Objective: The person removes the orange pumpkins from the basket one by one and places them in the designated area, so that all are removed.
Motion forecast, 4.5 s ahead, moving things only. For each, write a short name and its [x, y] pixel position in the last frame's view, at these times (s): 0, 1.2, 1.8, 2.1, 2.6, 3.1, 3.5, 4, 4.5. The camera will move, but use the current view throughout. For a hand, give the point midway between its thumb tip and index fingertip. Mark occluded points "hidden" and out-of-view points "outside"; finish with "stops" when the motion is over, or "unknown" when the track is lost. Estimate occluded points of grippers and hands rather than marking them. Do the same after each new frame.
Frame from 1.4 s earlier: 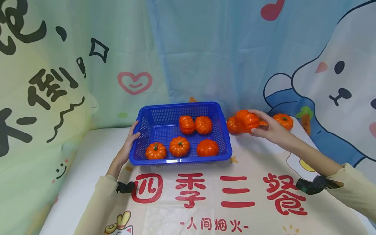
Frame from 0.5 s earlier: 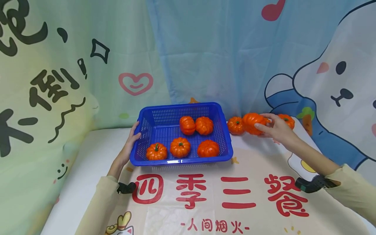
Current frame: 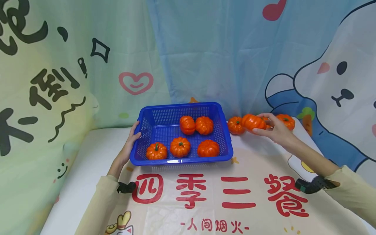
orange pumpkin: [253, 123] [244, 139] [240, 145] stops
right hand: [258, 122] [248, 139] [245, 144] [246, 142] [249, 135] [240, 141] [232, 141] [220, 138] [202, 117]

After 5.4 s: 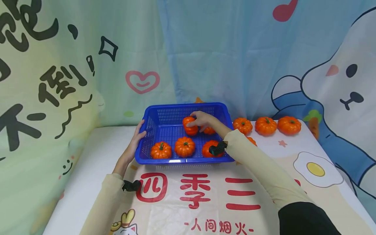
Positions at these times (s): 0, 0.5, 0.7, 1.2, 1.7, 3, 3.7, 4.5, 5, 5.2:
orange pumpkin: [190, 126] [190, 124] [189, 125] [203, 118] [229, 118] [261, 116] [265, 116] [270, 121] [275, 124] [276, 124]
right hand: [194, 121] [194, 119] [192, 119] [208, 113] [237, 115] [269, 113] [271, 112] [281, 113] [287, 116] [287, 118]

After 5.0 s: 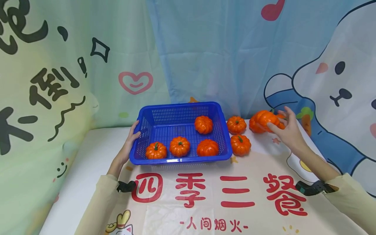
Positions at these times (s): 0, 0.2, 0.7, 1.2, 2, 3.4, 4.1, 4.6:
orange pumpkin: [267, 121] [268, 122] [268, 122] [267, 129] [264, 144] stops
right hand: [279, 114] [279, 116] [275, 121] [271, 127] [266, 142] [247, 149] [231, 162] [218, 143]

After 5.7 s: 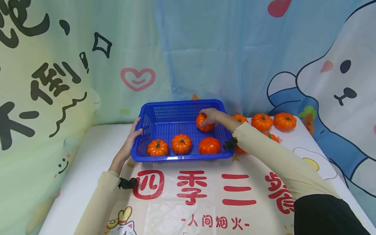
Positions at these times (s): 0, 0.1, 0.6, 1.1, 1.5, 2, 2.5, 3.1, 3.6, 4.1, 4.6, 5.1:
orange pumpkin: [205, 123] [205, 122] [208, 115] [237, 130] [254, 141] [275, 141] [287, 140] [293, 140] [295, 141] [301, 143] [305, 141] [304, 140]
right hand: [204, 120] [204, 120] [208, 113] [240, 124] [257, 134] [278, 133] [290, 134] [295, 133] [298, 134] [306, 136] stops

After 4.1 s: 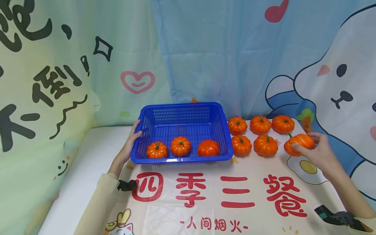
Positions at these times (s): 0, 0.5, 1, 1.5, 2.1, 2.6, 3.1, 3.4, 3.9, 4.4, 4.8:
orange pumpkin: [299, 145] [303, 143] [302, 143] [305, 144] [301, 145] [298, 145] [293, 146] stops
right hand: [303, 138] [305, 138] [305, 138] [307, 140] [304, 142] [303, 143] [295, 144] [294, 144] [293, 143] [296, 136] [278, 143]

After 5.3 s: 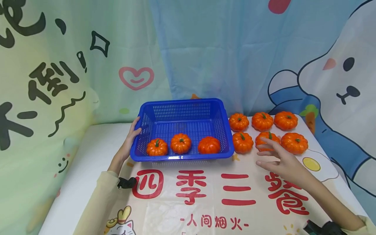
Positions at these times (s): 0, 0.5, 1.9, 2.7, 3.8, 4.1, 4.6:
orange pumpkin: [209, 146] [209, 146] [208, 146] [207, 144] [248, 154] [252, 157] [257, 161]
right hand: [261, 149] [245, 158] [206, 141] [205, 142] [252, 146] [255, 148] [262, 152]

